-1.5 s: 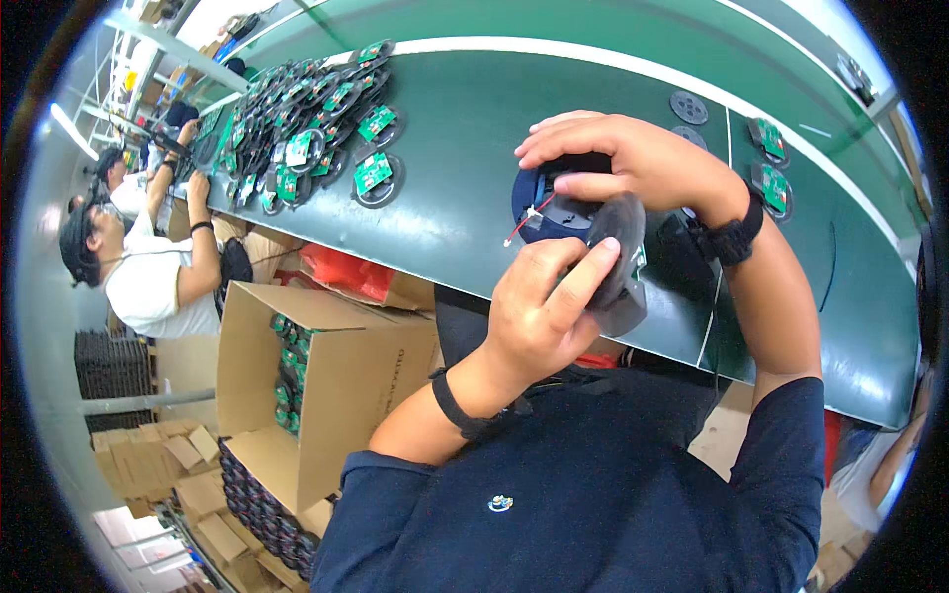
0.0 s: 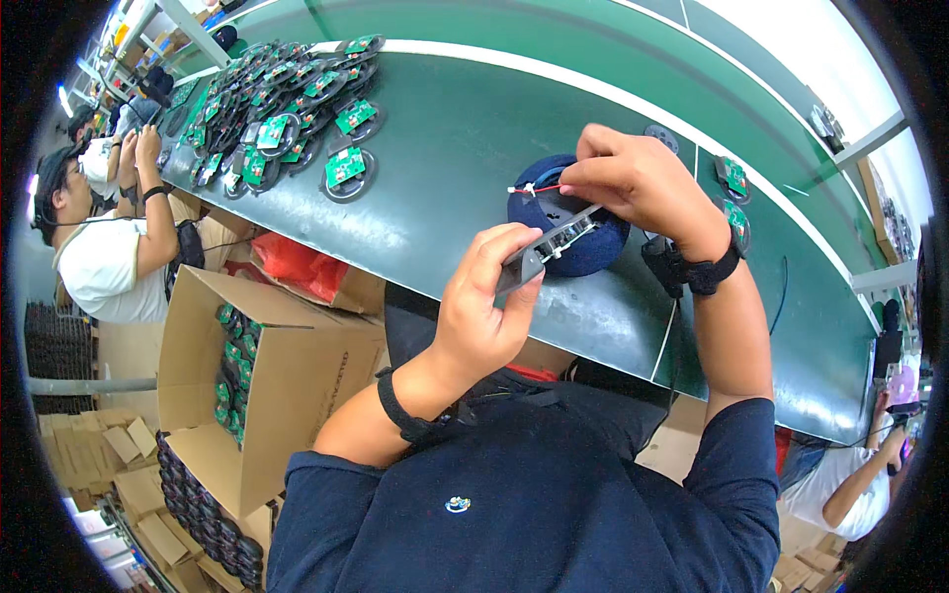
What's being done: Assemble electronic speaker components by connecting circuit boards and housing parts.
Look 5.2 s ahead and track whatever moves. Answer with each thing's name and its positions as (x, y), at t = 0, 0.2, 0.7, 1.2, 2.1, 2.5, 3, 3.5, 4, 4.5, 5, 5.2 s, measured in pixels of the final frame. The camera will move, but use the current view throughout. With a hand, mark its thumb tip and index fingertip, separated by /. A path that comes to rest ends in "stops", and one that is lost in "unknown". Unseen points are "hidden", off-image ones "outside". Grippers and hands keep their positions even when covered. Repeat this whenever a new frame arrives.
round gray cover with green circuit board: (555, 243) (554, 239) (530, 194) (520, 192) (522, 193) (523, 193) (531, 192) (528, 193) (527, 194) (530, 195) (536, 195) (533, 208)
left hand: (540, 271)/(532, 231) (537, 265)/(528, 235) (518, 214)/(512, 187) (500, 204)/(503, 181) unknown
right hand: (577, 197)/(582, 185) (594, 202)/(596, 194) (589, 174)/(572, 164) (594, 164)/(579, 169) (579, 203)/(576, 198) (571, 220)/(568, 213) (572, 225)/(568, 210) (565, 224)/(564, 209) (564, 226)/(564, 214) (565, 225)/(567, 215) (568, 220)/(572, 217) (597, 195)/(587, 194)

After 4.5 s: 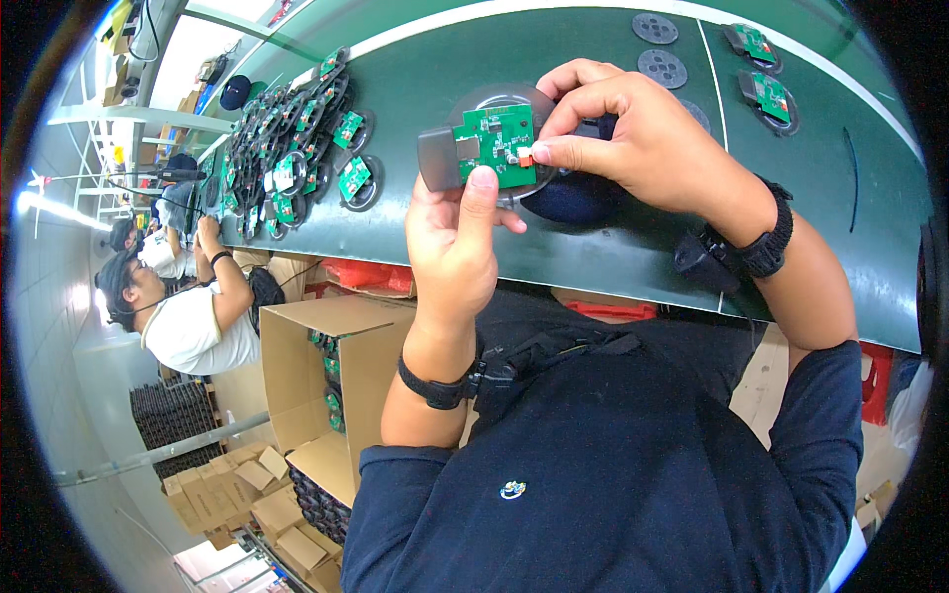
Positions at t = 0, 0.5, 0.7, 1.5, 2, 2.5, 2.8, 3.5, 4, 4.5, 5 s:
round gray cover with green circuit board: (497, 145) (500, 143) (493, 152) (436, 181) (506, 192) (492, 174) (509, 177) (544, 163) (503, 181) (541, 170) (540, 200)
left hand: (478, 169)/(481, 142) (488, 167)/(487, 136) (503, 185)/(495, 155) (501, 202)/(453, 157) (519, 217)/(508, 200) (463, 213)/(443, 153) (496, 116)/(472, 60) (544, 130)/(538, 106) (526, 115)/(518, 79) (562, 116)/(575, 62) (561, 138)/(570, 114)
right hand: (546, 163)/(551, 149) (551, 155)/(558, 149) (568, 116)/(562, 118) (551, 95)/(554, 83) (580, 69)/(572, 65) (567, 74)/(552, 66) (553, 105)/(535, 63) (601, 136)/(602, 119) (596, 148)/(599, 146) (615, 117)/(605, 122) (611, 183)/(620, 155)

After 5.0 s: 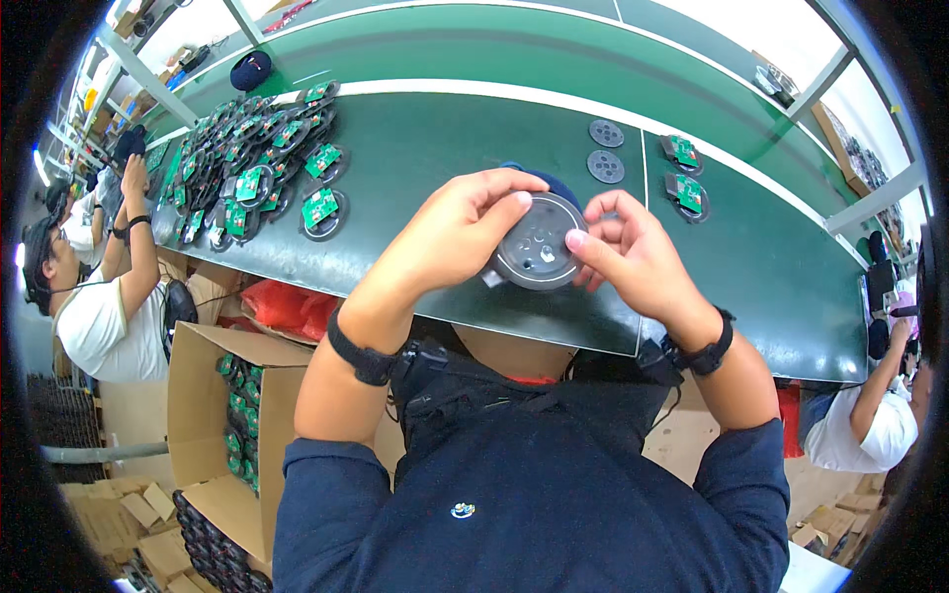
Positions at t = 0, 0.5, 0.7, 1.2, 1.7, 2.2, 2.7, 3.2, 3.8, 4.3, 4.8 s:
navy fabric speaker housing: (534, 222) (534, 222) (534, 222) (540, 205) (570, 92) (656, 78) (704, 84) stops
round gray cover with green circuit board: (538, 240) (531, 201) (545, 197) (577, 174) (589, 56) (668, 58) (713, 69) stops
small gray perforated disc: hidden hidden (622, 210) (628, 208) (621, 220) (647, 211) (670, 188) (493, 67) (491, 53) stops
left hand: (535, 207)/(540, 191) (509, 159)/(508, 165) (496, 153)/(489, 143) (525, 249)/(514, 164) (559, 97)/(529, 62) (644, 90)/(621, 43) (586, 188)/(580, 189) (445, 81)/(445, 83) (439, 91)/(438, 85) (517, 215)/(510, 163) (518, 205)/(511, 167)
right hand: (566, 246)/(570, 228) (554, 210)/(553, 185) (556, 211)/(549, 188) (605, 221)/(611, 194) (598, 247)/(608, 227) (599, 244)/(610, 223) (601, 230)/(622, 213) (596, 227)/(602, 210) (601, 213)/(594, 211) (640, 196)/(627, 167) (643, 203)/(637, 197)

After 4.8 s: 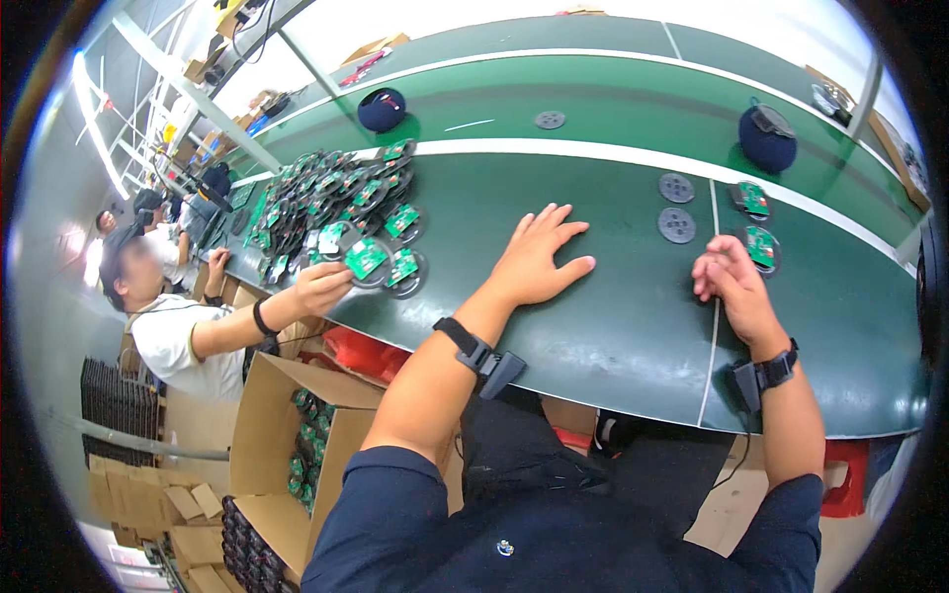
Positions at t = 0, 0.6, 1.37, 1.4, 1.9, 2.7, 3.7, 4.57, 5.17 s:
navy fabric speaker housing: (381, 110) (381, 110) (399, 106) (403, 104) (588, 265) (623, 305) stops
round gray cover with green circuit board: (761, 248) (761, 248) (761, 248) (761, 248) (749, 243) (607, 390) (547, 334) (570, 309) (584, 301)
left hand: (589, 266)/(581, 225) (530, 159)/(504, 145) (394, 129)/(379, 110) (398, 127)/(383, 107) (511, 281)/(538, 250) (588, 395)/(564, 331) (516, 334)/(499, 288) (550, 309)/(523, 263) (568, 304)/(541, 254)
right hand: (712, 260)/(706, 252) (713, 269)/(710, 265) (705, 313)/(705, 288) (704, 310)/(704, 286) (727, 261)/(738, 246) (632, 453)/(627, 381) (626, 297)/(609, 283) (615, 314)/(611, 302) (618, 312)/(620, 300)

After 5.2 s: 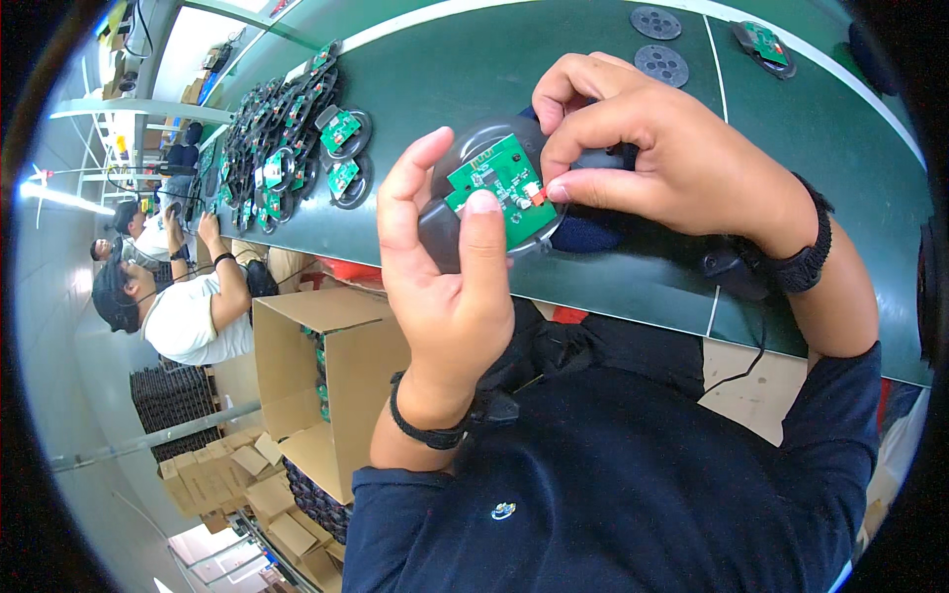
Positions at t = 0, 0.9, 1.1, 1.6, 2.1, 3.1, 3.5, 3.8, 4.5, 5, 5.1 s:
navy fabric speaker housing: (581, 185) (581, 185) (581, 185) (581, 185) (558, 182) (578, 181) stops
round gray cover with green circuit board: (497, 191) (512, 171) (512, 173) (547, 216) (660, 251) (630, 241) (504, 194) (497, 185) stops
left hand: (484, 195)/(434, 135) (488, 171)/(452, 121) (494, 172)/(455, 120) (562, 264)/(513, 205) (638, 316)/(661, 276) (609, 287)/(592, 238) (480, 203)/(435, 157) (472, 191)/(439, 151) (467, 199)/(425, 156) stops
right hand: (569, 195)/(573, 176) (576, 189)/(573, 174) (574, 195)/(579, 171) (592, 136)/(596, 115) (570, 160)/(545, 147) (566, 134)/(568, 118) (541, 78)/(519, 85) (556, 130)/(537, 121) (552, 148)/(552, 138) (553, 181)/(561, 168) (552, 183)/(561, 170)

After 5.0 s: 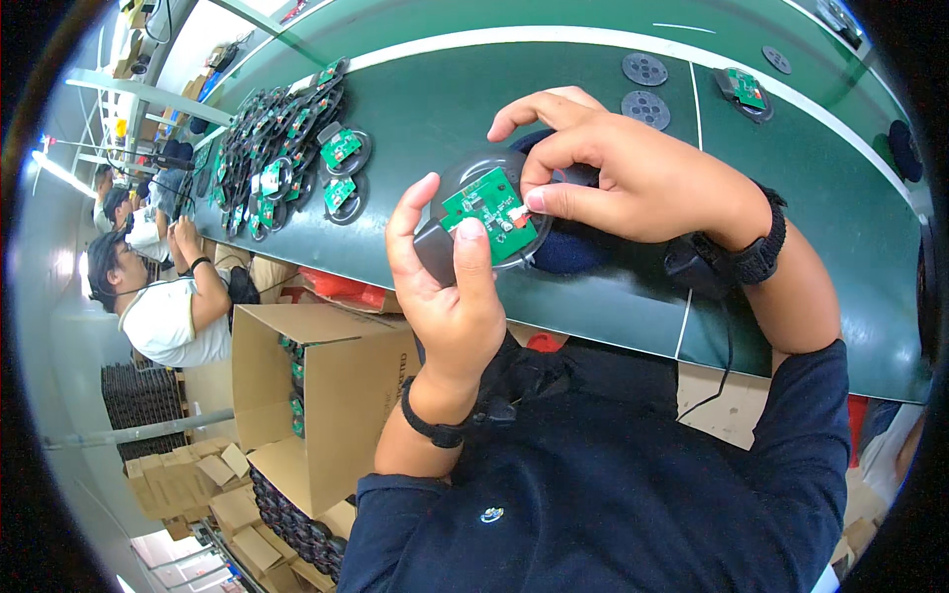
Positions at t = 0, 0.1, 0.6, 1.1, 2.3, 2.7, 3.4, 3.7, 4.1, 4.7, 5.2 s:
round gray cover with green circuit board: (491, 212) (489, 212) (487, 208) (492, 201) (608, 262) (623, 278) (531, 260) (494, 214) (503, 210) (539, 139) (560, 199)
left hand: (469, 223)/(425, 178) (471, 223)/(428, 176) (474, 220)/(427, 173) (487, 212)/(444, 162) (600, 313)/(626, 292) (632, 340)/(670, 325) (533, 304)/(483, 256) (481, 238)/(440, 186) (482, 225)/(443, 174) (460, 167)/(453, 133) (517, 198)/(515, 107)
right hand: (542, 210)/(549, 199) (541, 212)/(549, 201) (533, 208)/(540, 199) (545, 208)/(551, 197) (560, 190)/(530, 169) (571, 204)/(536, 191) (540, 158)/(555, 154) (535, 160)/(543, 164) (540, 131)/(532, 146) (583, 164)/(544, 117) (573, 161)/(550, 119)

